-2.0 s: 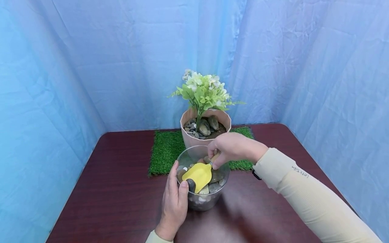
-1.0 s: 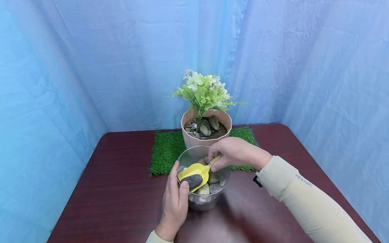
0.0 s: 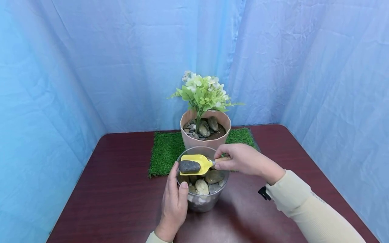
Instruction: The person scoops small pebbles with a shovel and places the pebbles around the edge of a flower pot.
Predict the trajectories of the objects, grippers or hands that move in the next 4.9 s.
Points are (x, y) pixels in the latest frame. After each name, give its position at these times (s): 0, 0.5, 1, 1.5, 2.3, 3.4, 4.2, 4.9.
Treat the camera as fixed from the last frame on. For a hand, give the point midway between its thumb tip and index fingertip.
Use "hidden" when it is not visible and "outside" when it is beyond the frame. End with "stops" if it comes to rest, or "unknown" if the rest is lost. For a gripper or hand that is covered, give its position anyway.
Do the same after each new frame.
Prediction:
small yellow shovel with wooden handle: (201, 164) (203, 161) (206, 150) (210, 140) (214, 130) (217, 126) stops
dark gray oval pebble: (190, 167) (192, 161) (196, 149) (201, 138) (207, 126) (211, 122) (217, 124) (222, 126)
right hand: (216, 164) (220, 163) (224, 156) (225, 148) (226, 137) (228, 131) (228, 133) (229, 136)

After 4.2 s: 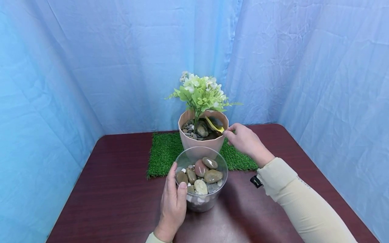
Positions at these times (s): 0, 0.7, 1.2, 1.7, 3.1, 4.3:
small yellow shovel with wooden handle: (214, 127) (216, 126) (217, 125) (220, 124) (215, 132) (212, 161)
right hand: (226, 132) (227, 135) (227, 135) (229, 132) (231, 142) (229, 166)

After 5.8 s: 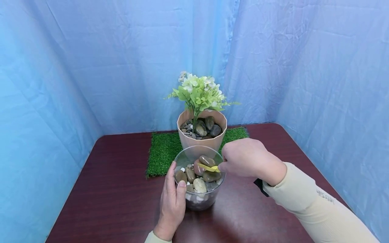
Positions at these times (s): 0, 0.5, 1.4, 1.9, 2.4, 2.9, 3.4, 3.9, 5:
small yellow shovel with wooden handle: (210, 168) (209, 168) (209, 165) (205, 164) (198, 165) (196, 166) (196, 165) (198, 161) (213, 132)
flat oblong brown pebble: (207, 161) (206, 161) (202, 158) (197, 157) (189, 158) (186, 160) (185, 159) (187, 154) (205, 125)
right hand: (231, 167) (228, 169) (225, 170) (221, 170) (212, 172) (211, 174) (210, 173) (214, 170) (228, 142)

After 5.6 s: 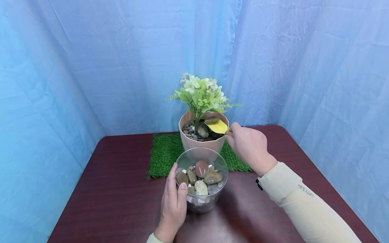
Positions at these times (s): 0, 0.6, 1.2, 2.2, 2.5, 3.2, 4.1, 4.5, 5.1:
small yellow shovel with wooden handle: (219, 126) (215, 125) (213, 124) (210, 125) (210, 124) (213, 121) (212, 124) (215, 123) (225, 122)
flat oblong brown pebble: (211, 120) (208, 119) (207, 118) (206, 120) (205, 119) hidden hidden hidden (203, 119)
right hand: (230, 135) (227, 133) (225, 131) (220, 128) (220, 128) (225, 127) (223, 129) (227, 130) (238, 131)

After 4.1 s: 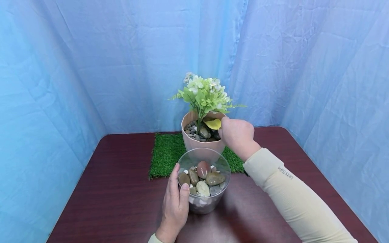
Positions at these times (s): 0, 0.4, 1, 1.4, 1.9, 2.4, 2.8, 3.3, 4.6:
small yellow shovel with wooden handle: (215, 124) (218, 123) (228, 123) (224, 126) (216, 146) (218, 157) (219, 159) (217, 161) (212, 167)
glossy olive-brown pebble: (215, 178) (215, 178) (215, 178) (215, 178) (215, 178) (215, 178) (215, 178) (211, 178) (194, 172)
right hand: (226, 130) (230, 131) (241, 132) (241, 136) (236, 152) (239, 157) (244, 154) (241, 153) (237, 159)

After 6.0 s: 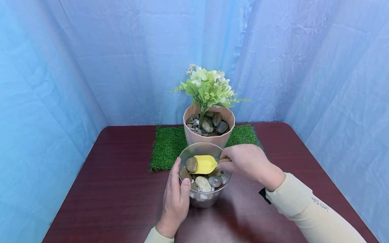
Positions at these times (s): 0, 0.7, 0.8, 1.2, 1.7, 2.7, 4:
small yellow shovel with wooden handle: (207, 164) (206, 166) (206, 166) (204, 165) (201, 167) (201, 166) (219, 145)
glossy olive-brown pebble: (191, 165) (190, 164) (190, 163) (193, 162) (194, 162) (191, 161) (208, 140)
right hand: (221, 166) (221, 167) (220, 168) (222, 170) (218, 171) (215, 167) (235, 145)

